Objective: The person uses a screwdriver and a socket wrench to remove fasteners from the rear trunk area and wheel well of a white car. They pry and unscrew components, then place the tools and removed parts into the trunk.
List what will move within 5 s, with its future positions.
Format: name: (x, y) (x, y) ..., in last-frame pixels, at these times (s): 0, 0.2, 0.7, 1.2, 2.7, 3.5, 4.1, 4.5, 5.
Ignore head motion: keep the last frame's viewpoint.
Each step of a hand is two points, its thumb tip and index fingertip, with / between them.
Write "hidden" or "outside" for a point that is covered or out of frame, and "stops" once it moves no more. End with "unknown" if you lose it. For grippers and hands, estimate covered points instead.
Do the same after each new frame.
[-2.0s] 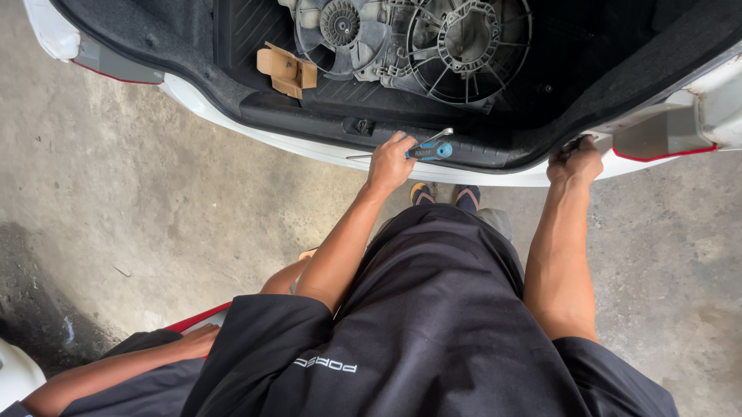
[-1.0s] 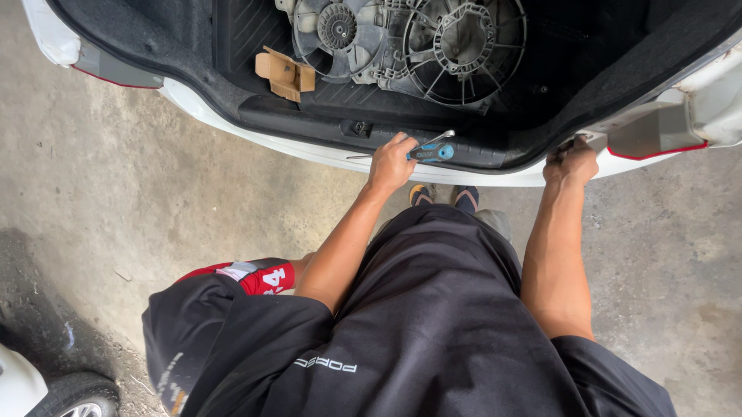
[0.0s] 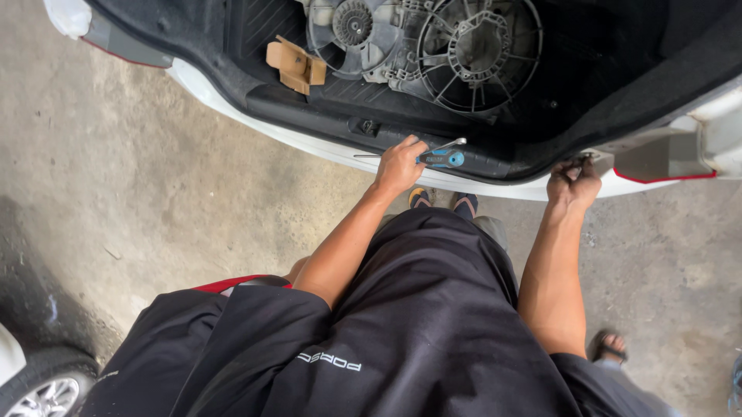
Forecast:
blue-handled screwdriver: (420, 158) (415, 161) (341, 165) (212, 173) (65, 33) outside outside outside outside
small silver wrench: (442, 147) (430, 144) (289, 126) (104, 117) hidden hidden outside outside outside
left hand: (425, 164)/(426, 151) (421, 167)/(420, 151) (347, 168)/(344, 160) (215, 174)/(213, 166) (68, 35)/(70, 29) outside outside outside outside
right hand: (594, 150)/(591, 147) (579, 163)/(574, 159) (397, 126)/(397, 130) (290, 69)/(297, 67) (193, 86)/(207, 88) outside outside outside outside

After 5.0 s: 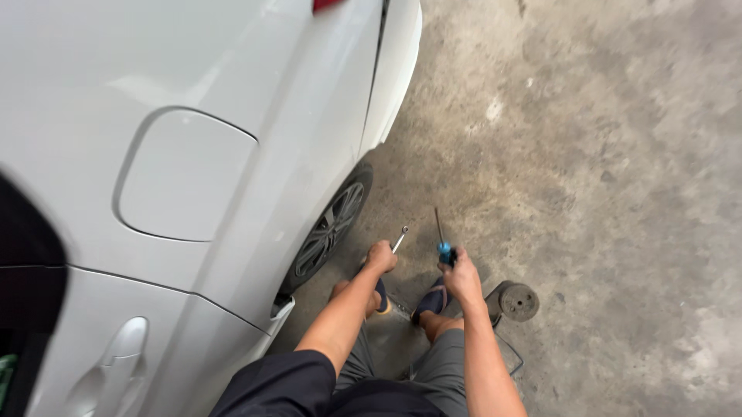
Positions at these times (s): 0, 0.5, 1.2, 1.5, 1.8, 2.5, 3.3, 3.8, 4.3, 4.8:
blue-handled screwdriver: (443, 243) (406, 193) (394, 181) (391, 175) (383, 180) (373, 205) (375, 190) (371, 207) (370, 206) (366, 193)
small silver wrench: (398, 242) (408, 241) (413, 249) (404, 253) stops
left hand: (391, 256)/(390, 252) (410, 248)/(409, 246) (420, 252)/(418, 246) (384, 178)/(383, 176) (377, 154)/(384, 149) (374, 149)/(377, 160) (378, 145)/(378, 158) unknown
right hand: (441, 264)/(454, 251) (413, 210)/(421, 198) (397, 198)/(400, 190) (393, 191)/(392, 186) (387, 195)/(386, 192) (379, 193)/(378, 180) (379, 193)/(365, 200) (374, 198)/(356, 200) (361, 209)/(363, 197) (371, 197)/(355, 201)

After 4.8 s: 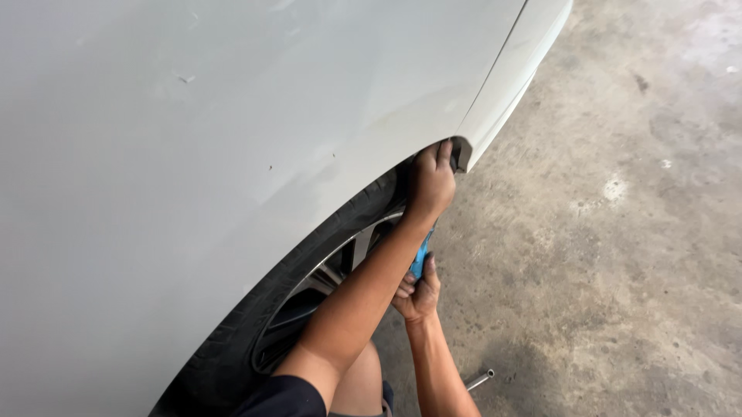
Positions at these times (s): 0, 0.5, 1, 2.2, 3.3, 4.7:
blue-handled screwdriver: (427, 241) (440, 171) (442, 164) (442, 155) (417, 263) (417, 273)
left hand: (449, 141)/(449, 139) (443, 168)/(451, 177) (445, 165)/(449, 173) (447, 150)/(447, 148) (448, 139)/(444, 136) (461, 146)/(446, 143)
right hand: (435, 249)/(404, 249) (430, 255)/(406, 254) (417, 261)/(400, 256) (409, 262)/(389, 254) (414, 263)/(398, 248) (405, 263)/(398, 248)

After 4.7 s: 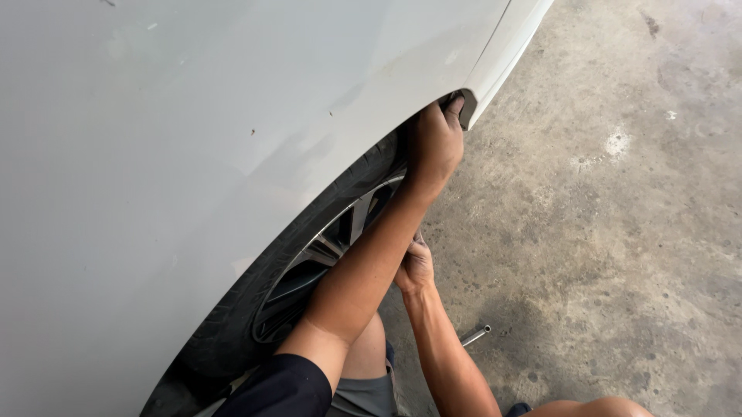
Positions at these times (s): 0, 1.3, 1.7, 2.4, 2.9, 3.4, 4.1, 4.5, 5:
blue-handled screwdriver: (417, 235) (424, 227) (422, 228) (449, 188) (445, 182) (448, 182) (449, 163) stops
left hand: (464, 98)/(447, 95) (456, 103)/(452, 104) (468, 95)/(453, 92) (454, 92)/(462, 99) (447, 86)/(464, 100) (461, 136)/(470, 127) (457, 155)/(448, 165) (459, 153)/(450, 165) (462, 152)/(453, 164)
right hand: (404, 226)/(396, 210) (424, 217)/(398, 210) (424, 222)/(408, 209) (440, 218)/(447, 206) (435, 216)/(440, 207) (436, 214)/(440, 205) (437, 214)/(441, 200) (439, 214)/(441, 203) (445, 214)/(446, 205)

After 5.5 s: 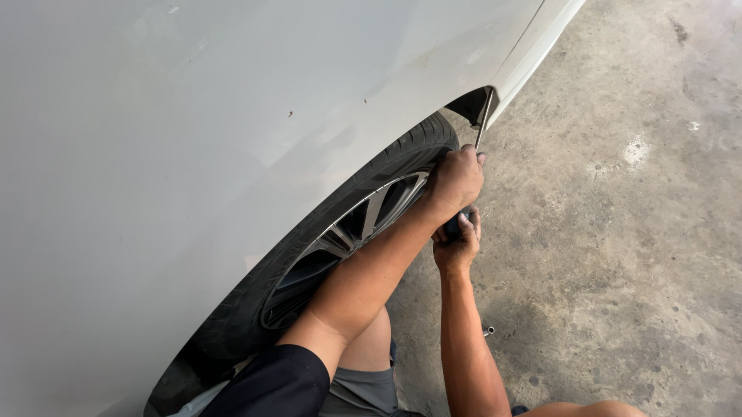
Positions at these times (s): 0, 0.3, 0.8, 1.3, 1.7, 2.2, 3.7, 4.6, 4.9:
blue-handled screwdriver: (474, 162) (469, 163) (469, 161) (466, 159) (468, 151) (469, 147) (466, 148) (448, 169) (446, 168)
left hand: (484, 154)/(472, 164) (478, 155)/(470, 166) (478, 153)/(469, 165) (477, 149)/(469, 165) (469, 152)/(462, 163) (472, 146)/(466, 155) (468, 145)/(462, 146) (470, 146)/(463, 140) (427, 220)/(416, 215)
right hand: (462, 218)/(462, 206) (458, 219)/(458, 207) (461, 216)/(457, 208) (452, 212)/(445, 220) (452, 211)/(429, 202) (445, 210)/(438, 219) (441, 221)/(428, 204) (424, 224)/(423, 205) (422, 215)/(438, 195)

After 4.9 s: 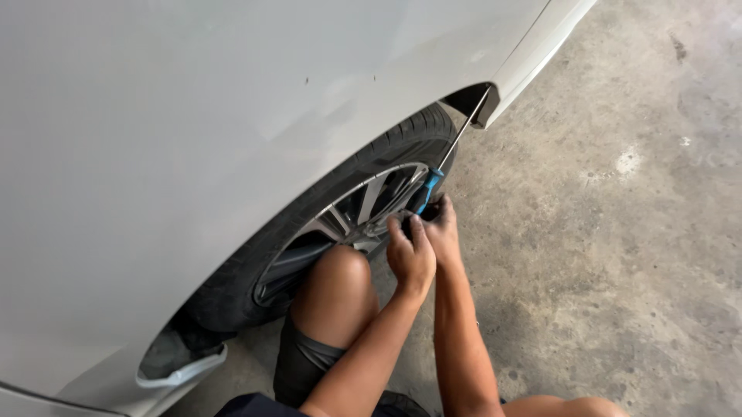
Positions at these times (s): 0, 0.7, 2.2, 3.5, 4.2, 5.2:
left hand: (421, 213)/(411, 208) (407, 214)/(414, 211) (436, 222)/(416, 217) (430, 219)/(417, 212) (427, 222)/(413, 214) (418, 220)/(418, 219)
right hand: (417, 209)/(433, 191) (431, 186)/(420, 176) (442, 177)/(432, 174) (438, 181)/(437, 170) (446, 181)/(438, 168) (434, 183)/(440, 168)

